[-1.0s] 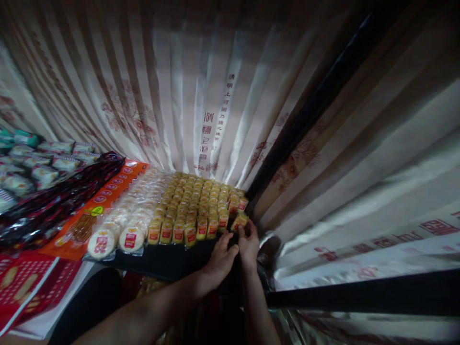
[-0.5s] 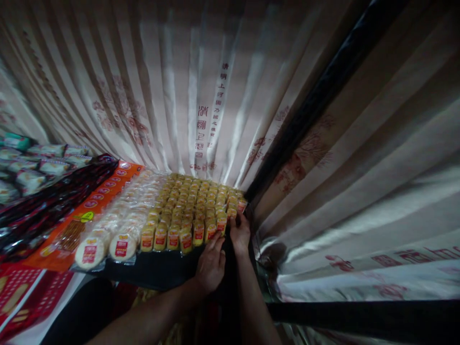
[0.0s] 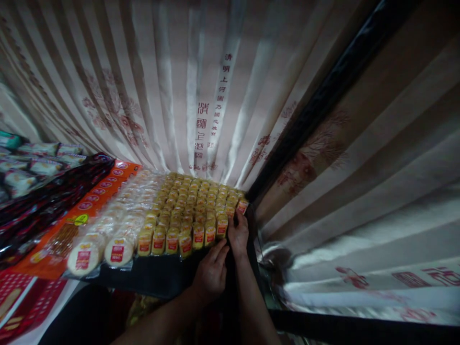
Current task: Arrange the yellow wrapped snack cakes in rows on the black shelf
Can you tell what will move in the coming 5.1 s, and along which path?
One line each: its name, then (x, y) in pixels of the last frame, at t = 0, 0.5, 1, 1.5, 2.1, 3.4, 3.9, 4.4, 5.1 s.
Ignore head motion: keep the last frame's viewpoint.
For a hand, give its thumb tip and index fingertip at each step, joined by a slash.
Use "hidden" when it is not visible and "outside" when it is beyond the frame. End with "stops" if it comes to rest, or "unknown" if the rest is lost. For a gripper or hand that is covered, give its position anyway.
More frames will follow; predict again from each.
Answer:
yellow wrapped snack cake: hidden hidden hidden hidden hidden hidden hidden (133, 326) (144, 312)
left hand: (222, 264)/(229, 247) (222, 266)/(229, 250) (223, 267)/(230, 252) (222, 270)/(231, 255) (221, 312)/(229, 296) unknown
right hand: (232, 216)/(236, 208) (230, 215)/(233, 205) (230, 213)/(234, 204) (233, 218)/(237, 210) (227, 272)/(227, 259) unknown

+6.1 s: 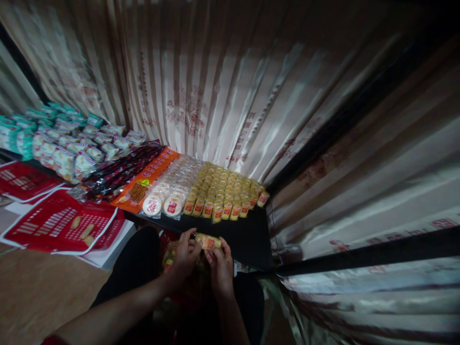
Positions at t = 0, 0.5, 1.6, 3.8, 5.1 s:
yellow wrapped snack cake: (208, 242) (215, 245) (256, 210) (252, 207) (252, 207)
left hand: (197, 244)/(197, 232) (211, 243)/(220, 231) (251, 235)/(254, 221) (187, 274)/(191, 269) (194, 261)/(195, 249)
right hand: (214, 245)/(219, 237) (221, 245)/(219, 236) (262, 211)/(261, 207) (180, 266)/(180, 262) (201, 258)/(204, 249)

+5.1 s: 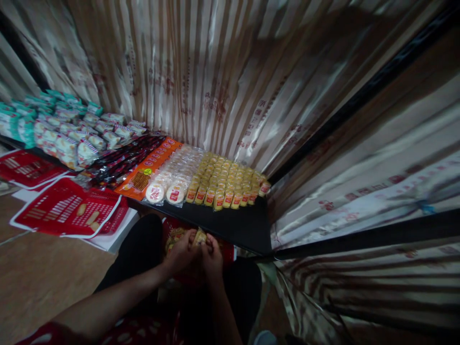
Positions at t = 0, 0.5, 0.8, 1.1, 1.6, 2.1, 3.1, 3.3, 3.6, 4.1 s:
yellow wrapped snack cake: (201, 237) (211, 236) (215, 234) (211, 237) (233, 226) (260, 209) (256, 199) stops
left hand: (197, 245)/(198, 233) (204, 249)/(211, 239) (204, 241)/(204, 229) (203, 238)/(208, 228) (228, 228)/(233, 211) (241, 233)/(250, 221) (239, 232)/(246, 227) (238, 233)/(245, 227) (240, 234)/(245, 228) (221, 234)/(228, 226)
right hand: (203, 242)/(206, 234) (213, 237)/(213, 231) (223, 235)/(225, 228) (219, 240)/(223, 231) (235, 231)/(236, 223) (260, 211)/(262, 209) (256, 201)/(259, 199) (255, 200)/(258, 200) (256, 202)/(261, 201) (233, 213)/(232, 209)

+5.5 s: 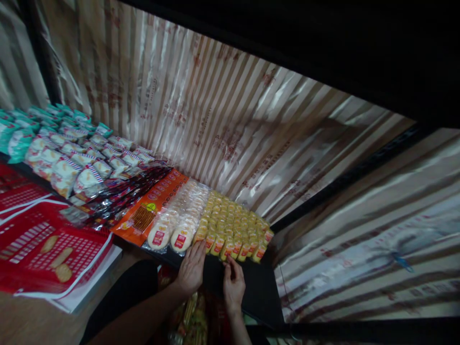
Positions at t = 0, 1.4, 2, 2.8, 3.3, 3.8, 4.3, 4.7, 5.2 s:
left hand: (197, 265)/(207, 247) (199, 264)/(208, 245) (201, 259)/(210, 244) (203, 259)/(211, 244) (205, 262)/(210, 246) (202, 264)/(211, 253) (211, 264)/(213, 252) stops
right hand: (229, 265)/(228, 259) (210, 212)/(206, 212) (212, 206)/(209, 208) (210, 198)/(208, 198) (220, 245)/(215, 238) (218, 254)/(209, 242) (217, 232)/(213, 223) (217, 222)/(213, 219) (219, 215)/(216, 212)

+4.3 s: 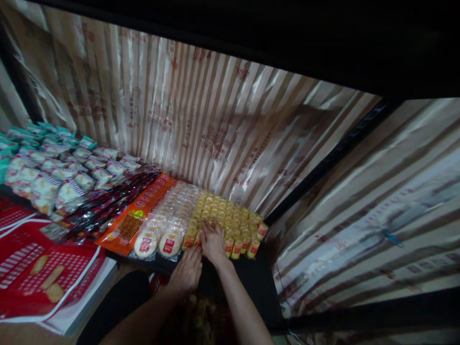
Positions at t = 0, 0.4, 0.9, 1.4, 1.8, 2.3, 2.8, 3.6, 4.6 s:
left hand: (201, 265)/(204, 253) (202, 264)/(205, 250) (204, 264)/(205, 248) (202, 264)/(207, 246) (203, 262)/(208, 246) (203, 262)/(207, 245) (202, 262)/(207, 246) (204, 269)/(208, 257) (212, 266)/(214, 248)
right hand: (204, 231)/(201, 223) (204, 221)/(202, 218) (207, 214)/(205, 211) (208, 210)/(208, 204) (208, 207)/(207, 203) (207, 203)/(208, 199) (208, 197)/(209, 195) (227, 275)/(221, 266) (214, 224)/(213, 217)

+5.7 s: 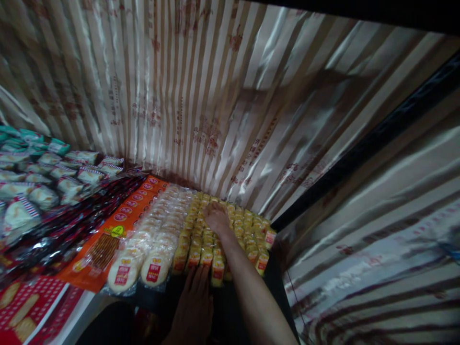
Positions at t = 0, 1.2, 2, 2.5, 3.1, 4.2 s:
left hand: (208, 293)/(212, 271) (219, 309)/(225, 289) (222, 304)/(224, 280) (222, 301)/(226, 277) (226, 301)/(228, 275) (231, 306)/(235, 287)
right hand: (205, 208)/(207, 206) (241, 292)/(236, 273) (215, 247)/(217, 233) (216, 224)/(218, 215) (215, 209)/(217, 203) (248, 293)/(243, 270)

